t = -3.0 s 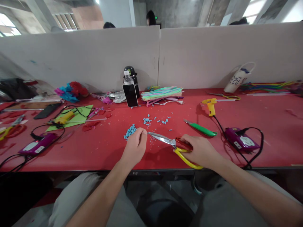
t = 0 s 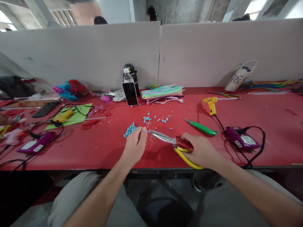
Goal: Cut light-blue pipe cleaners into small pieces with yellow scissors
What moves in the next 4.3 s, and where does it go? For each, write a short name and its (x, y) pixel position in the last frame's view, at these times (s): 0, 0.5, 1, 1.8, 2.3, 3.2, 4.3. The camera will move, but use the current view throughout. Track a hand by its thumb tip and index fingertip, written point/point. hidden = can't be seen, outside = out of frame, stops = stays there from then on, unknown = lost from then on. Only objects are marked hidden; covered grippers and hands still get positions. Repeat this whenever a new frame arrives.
left hand: (146, 129)/(145, 141) (146, 129)/(145, 141) (146, 129)/(145, 140) (147, 130)/(145, 139) (147, 129)/(146, 139) (147, 130)/(146, 139) (143, 127)/(141, 135)

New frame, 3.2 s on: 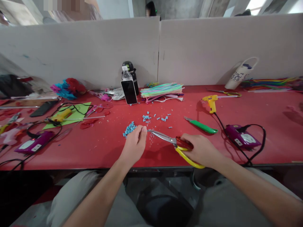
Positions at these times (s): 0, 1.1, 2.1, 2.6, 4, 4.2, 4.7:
scissors with yellow and red handles: (174, 141) (175, 140) (176, 142) (189, 129) (185, 138) (182, 141) (182, 142)
small light-blue pipe cleaner piece: (170, 127) (170, 127) (170, 127) (170, 127) (160, 131) (156, 135) (156, 137)
left hand: (146, 129)/(145, 138) (142, 126)/(141, 134) (132, 126)/(129, 132) (129, 124)/(131, 125) (148, 128)/(149, 126) (154, 131)/(155, 136) (155, 133)/(153, 140)
right hand: (181, 149)/(187, 147) (181, 148)/(187, 147) (182, 148)/(188, 146) (193, 135)/(197, 131) (192, 142)/(193, 139) (191, 145)/(190, 141) (190, 146)/(190, 141)

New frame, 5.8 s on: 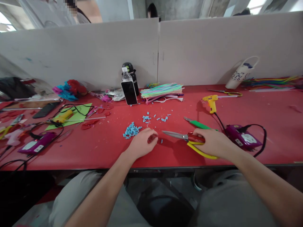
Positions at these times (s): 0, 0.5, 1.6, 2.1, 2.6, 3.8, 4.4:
scissors with yellow and red handles: (186, 137) (187, 135) (185, 136) (179, 137) stops
small light-blue pipe cleaner piece: (162, 141) (162, 140) (153, 129) stops
left hand: (156, 139)/(158, 138) (161, 140)/(164, 139) (151, 131)/(151, 130) (148, 128)/(148, 133) stops
right hand: (191, 142)/(196, 140) (192, 139)/(199, 139) (190, 141)/(197, 141) (183, 144)/(186, 138) (184, 144)/(185, 139) (184, 145)/(186, 141) (183, 146)/(188, 144)

